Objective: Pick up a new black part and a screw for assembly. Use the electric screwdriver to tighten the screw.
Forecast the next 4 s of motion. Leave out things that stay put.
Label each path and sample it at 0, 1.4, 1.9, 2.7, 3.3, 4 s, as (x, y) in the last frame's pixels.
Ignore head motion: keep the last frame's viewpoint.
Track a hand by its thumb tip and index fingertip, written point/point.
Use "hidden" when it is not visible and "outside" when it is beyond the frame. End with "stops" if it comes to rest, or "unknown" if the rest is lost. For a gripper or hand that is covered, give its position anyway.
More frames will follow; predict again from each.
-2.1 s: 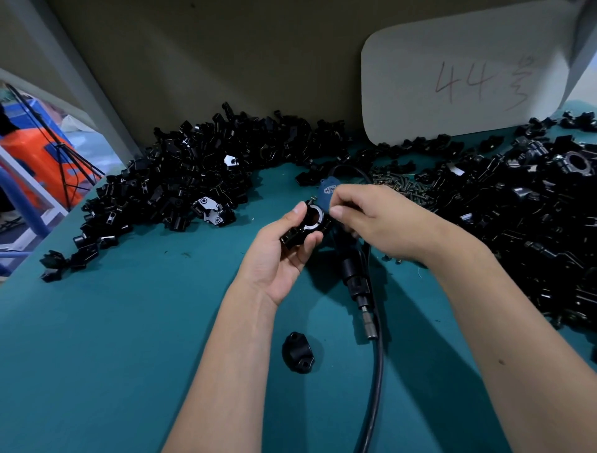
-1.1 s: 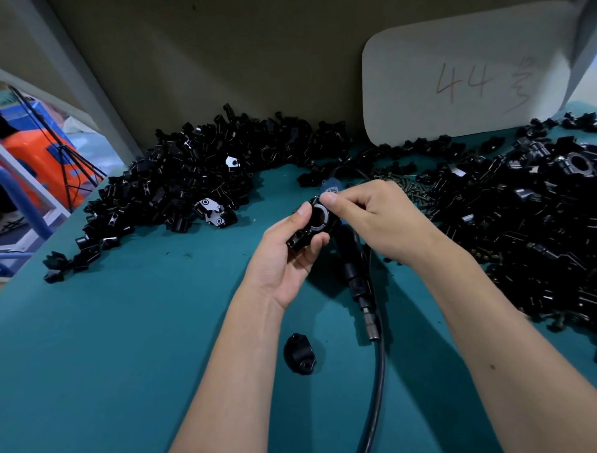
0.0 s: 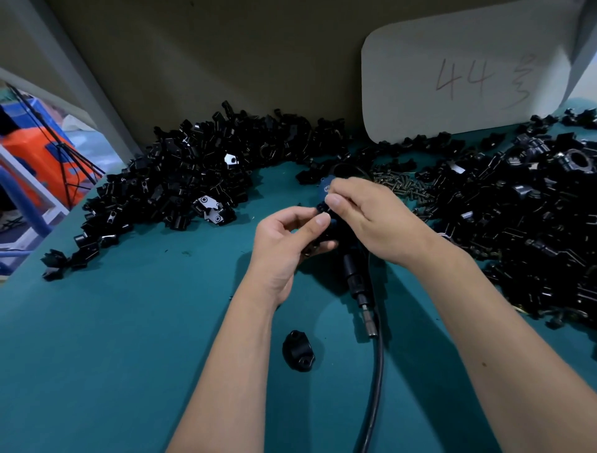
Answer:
blue electric screwdriver: (350, 256) (350, 256) (350, 256) (392, 184) (448, 162) (439, 161)
black ring clamp assembly: (322, 224) (310, 215) (303, 227) (292, 230) (308, 253) (309, 255)
left hand: (329, 219)/(327, 216) (316, 210)/(314, 206) (301, 200)/(311, 211) (288, 219)/(281, 230) (314, 245)/(307, 250) (316, 246)/(307, 249)
right hand: (329, 196)/(346, 214) (325, 177)/(346, 213) (293, 225)/(312, 221) (382, 138)/(374, 158) (443, 113)/(441, 140) (424, 129)/(433, 144)

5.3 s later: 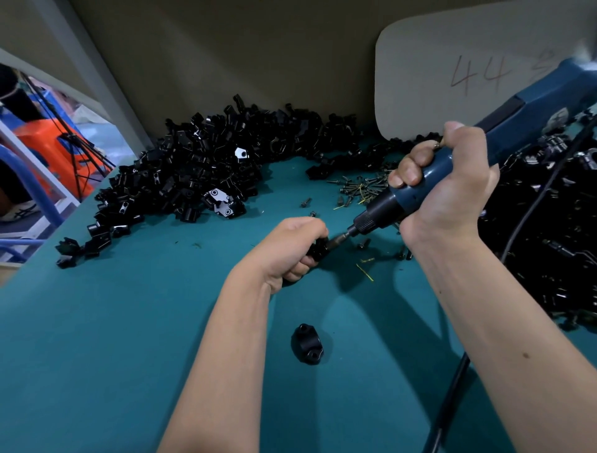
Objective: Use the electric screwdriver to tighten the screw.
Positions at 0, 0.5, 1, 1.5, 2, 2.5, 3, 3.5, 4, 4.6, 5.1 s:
blue electric screwdriver: (448, 161) (452, 162) (475, 157) (474, 159) (475, 155) (473, 159) (476, 157) (473, 159) (471, 159) (469, 154) (470, 161)
black ring clamp assembly: (317, 248) (322, 250) (321, 237) (326, 238) (331, 239) (330, 238) (331, 237) (331, 236) (331, 236) (335, 233) (329, 229)
left hand: (326, 237)/(318, 241) (328, 240)/(316, 243) (357, 243)/(323, 245) (366, 245)/(324, 243) (369, 245)/(328, 244) (369, 244)/(327, 244) (369, 242)/(326, 243) (369, 238)/(326, 242) (369, 239)/(326, 241) (365, 235)/(330, 247) (346, 226)/(324, 234)
right hand: (435, 133)/(443, 148) (443, 127)/(451, 149) (498, 94)/(485, 132) (478, 110)/(477, 141) (487, 103)/(483, 135) (479, 114)/(480, 142) (480, 114)/(480, 140) (478, 117)/(480, 144) (475, 116)/(476, 143) (473, 108)/(473, 131) (481, 119)/(463, 143)

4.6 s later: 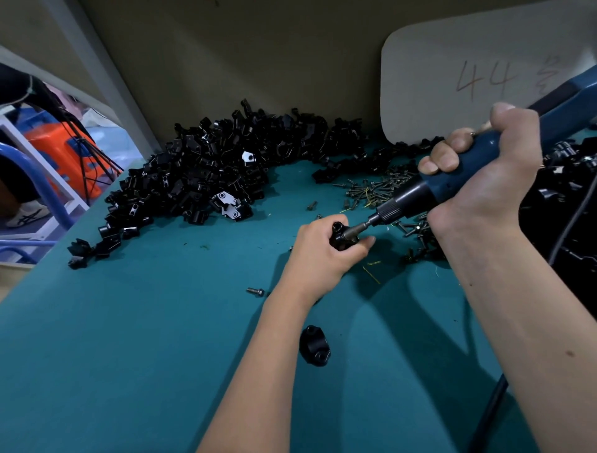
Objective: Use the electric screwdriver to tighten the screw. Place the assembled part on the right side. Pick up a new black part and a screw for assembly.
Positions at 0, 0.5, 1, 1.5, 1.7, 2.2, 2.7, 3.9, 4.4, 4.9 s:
blue electric screwdriver: (476, 159) (477, 165) (479, 158) (368, 224) (355, 242) (357, 252) stops
black ring clamp assembly: (341, 236) (336, 231) (305, 220) (269, 222) (282, 224) (320, 220) hidden hidden hidden hidden
black clamp body with silver face: hidden hidden hidden hidden hidden hidden hidden (320, 161) (325, 225) (321, 223)
black curved clamp cap: hidden hidden hidden hidden hidden hidden hidden (411, 149) (369, 195) (356, 196)
left hand: (371, 238)/(337, 249) (353, 229)/(331, 237) (326, 207)/(300, 234) (254, 206)/(268, 220) (262, 198)/(283, 221) (291, 174)/(324, 206) (582, 114)/(573, 158) (328, 166)/(324, 157) (316, 219)/(336, 214) (306, 217)/(331, 207)
right hand: (480, 113)/(480, 136) (487, 124)/(469, 148) (508, 101)/(484, 137) (350, 197)/(362, 196) (340, 208)/(365, 233) (330, 194)/(329, 194) (582, 111)/(576, 144) (423, 156)/(414, 150) (371, 181)/(357, 177) (355, 212)/(353, 182)

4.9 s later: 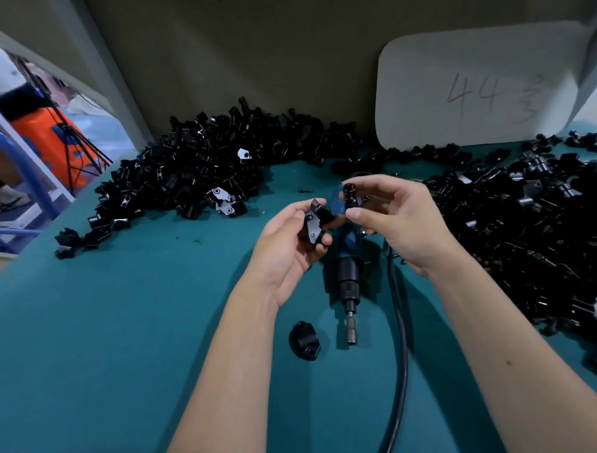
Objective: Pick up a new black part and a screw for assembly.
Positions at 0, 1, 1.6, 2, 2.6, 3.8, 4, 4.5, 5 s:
black clamp body with silver face: (315, 222) (355, 208) (335, 211) (320, 209) (320, 211) (319, 217) (319, 215) (317, 214) (326, 217)
black curved clamp cap: (351, 197) (364, 195) (346, 200) (330, 197) (331, 199) (331, 205) (332, 203) (327, 203) (337, 205)
small metal screw: hidden hidden hidden hidden hidden hidden hidden (364, 163) (333, 190)
left hand: (301, 216)/(325, 207) (359, 209)/(356, 190) (337, 203)/(333, 196) (319, 198)/(318, 196) (322, 200)/(320, 198) (321, 204)/(322, 200) (321, 202)/(322, 199) (319, 208)/(316, 200) (330, 211)/(327, 198)
right hand: (349, 213)/(348, 184) (372, 205)/(362, 181) (400, 226)/(392, 226) (400, 254)/(391, 246) (367, 218)/(366, 215) (339, 191)/(347, 190) (340, 192)/(346, 192) (373, 174)/(366, 165) (334, 182)/(339, 182)

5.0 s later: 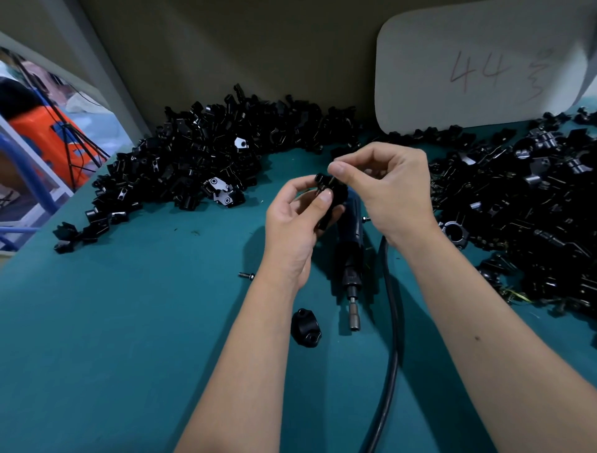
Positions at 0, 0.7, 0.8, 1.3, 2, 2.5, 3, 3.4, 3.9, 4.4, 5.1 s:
black clamp body with silver face: (325, 203) (322, 204) (323, 204) (324, 204) (324, 199) (321, 205) (322, 211) (320, 212) (309, 203) (311, 199) (314, 202)
black curved clamp cap: (335, 190) (332, 193) (332, 192) (333, 191) (332, 177) (331, 188) (332, 197) (332, 199) (321, 189) (323, 189) (326, 190)
small metal screw: (330, 174) (323, 172) (323, 172) (327, 172) (330, 165) hidden hidden hidden (307, 176) stops
small metal screw: hidden hidden hidden hidden hidden hidden hidden hidden (337, 167) (328, 178) (327, 176)
left hand: (328, 196)/(325, 182) (324, 191)/(326, 183) (322, 191)/(325, 183) (326, 193)/(323, 182) (329, 193)/(323, 183) (328, 192)/(321, 185) (330, 199)/(328, 190) (326, 201)/(326, 191) (313, 191)/(313, 185) (330, 200)/(319, 187) (328, 198)/(327, 188)
right hand: (331, 166)/(336, 165) (330, 171)/(329, 170) (332, 176)/(327, 170) (333, 179)/(333, 170) (337, 166)/(334, 163) (331, 171)/(328, 172) (326, 175)/(334, 189) (326, 179)/(323, 180) (339, 152)/(333, 171) (335, 180)/(326, 176) (327, 174)/(334, 182)

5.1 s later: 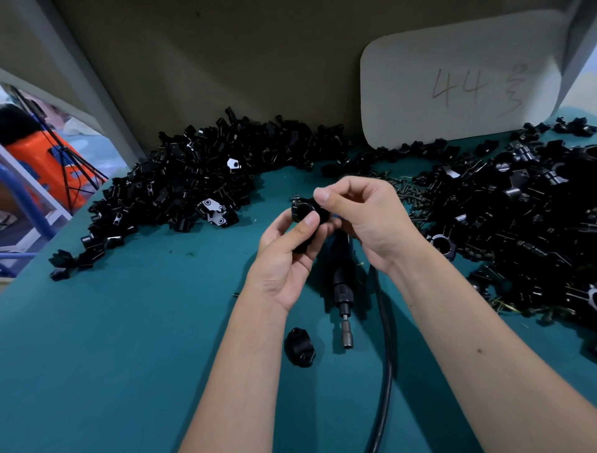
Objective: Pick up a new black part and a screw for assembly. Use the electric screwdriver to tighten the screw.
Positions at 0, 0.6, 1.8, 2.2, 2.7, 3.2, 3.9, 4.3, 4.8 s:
blue electric screwdriver: (341, 258) (341, 258) (341, 258) (336, 255) (396, 187) (445, 155) (437, 157) stops
black clamp body with silver face: (303, 222) (301, 222) (304, 230) (277, 238) (293, 248) (313, 249) (317, 253) stops
black curved clamp cap: (314, 210) (313, 209) (313, 221) (286, 230) (303, 238) (320, 249) (324, 254) stops
small metal screw: (297, 199) (295, 197) hidden (279, 212) hidden hidden hidden hidden hidden
small metal screw: (315, 196) (313, 194) hidden (302, 224) hidden hidden hidden hidden hidden
left hand: (316, 218)/(316, 207) (314, 216)/(312, 205) (302, 199)/(308, 214) (273, 214)/(283, 229) (298, 222)/(298, 236) (317, 239)/(312, 248) (323, 244)/(312, 255) stops
right hand: (315, 195)/(321, 202) (318, 191)/(314, 194) (310, 191)/(331, 215) (310, 234)/(352, 215) (388, 149)/(369, 168) (457, 82)/(450, 117) (425, 114)/(438, 129) stops

